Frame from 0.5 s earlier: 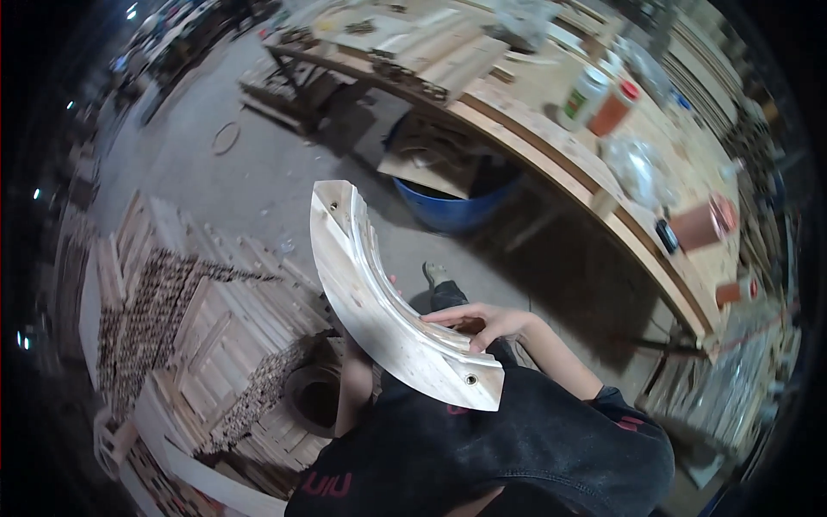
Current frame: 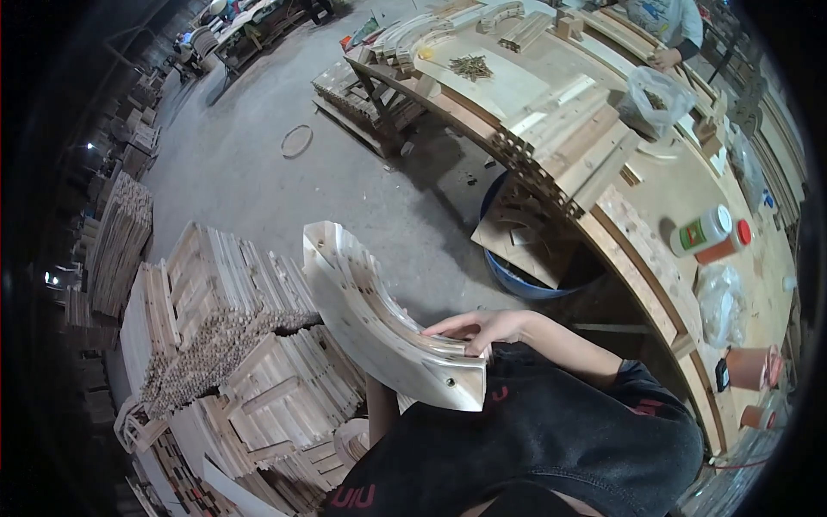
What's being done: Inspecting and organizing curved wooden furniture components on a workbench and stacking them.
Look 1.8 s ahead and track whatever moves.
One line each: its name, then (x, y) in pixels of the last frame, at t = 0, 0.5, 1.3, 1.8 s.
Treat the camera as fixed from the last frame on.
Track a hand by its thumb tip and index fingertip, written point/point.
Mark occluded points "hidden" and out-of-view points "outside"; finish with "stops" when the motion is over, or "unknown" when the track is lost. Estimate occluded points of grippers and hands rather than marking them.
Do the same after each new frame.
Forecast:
stack of curved wooden pieces: (368, 333) (345, 191) (474, 75) (501, 74)
left hand: (364, 327)/(375, 300) (331, 194)/(354, 184) (434, 68)/(450, 70) (475, 65)/(484, 49)
right hand: (474, 359)/(425, 337) (381, 231)/(364, 203) (450, 125)/(473, 110) (475, 118)/(498, 123)

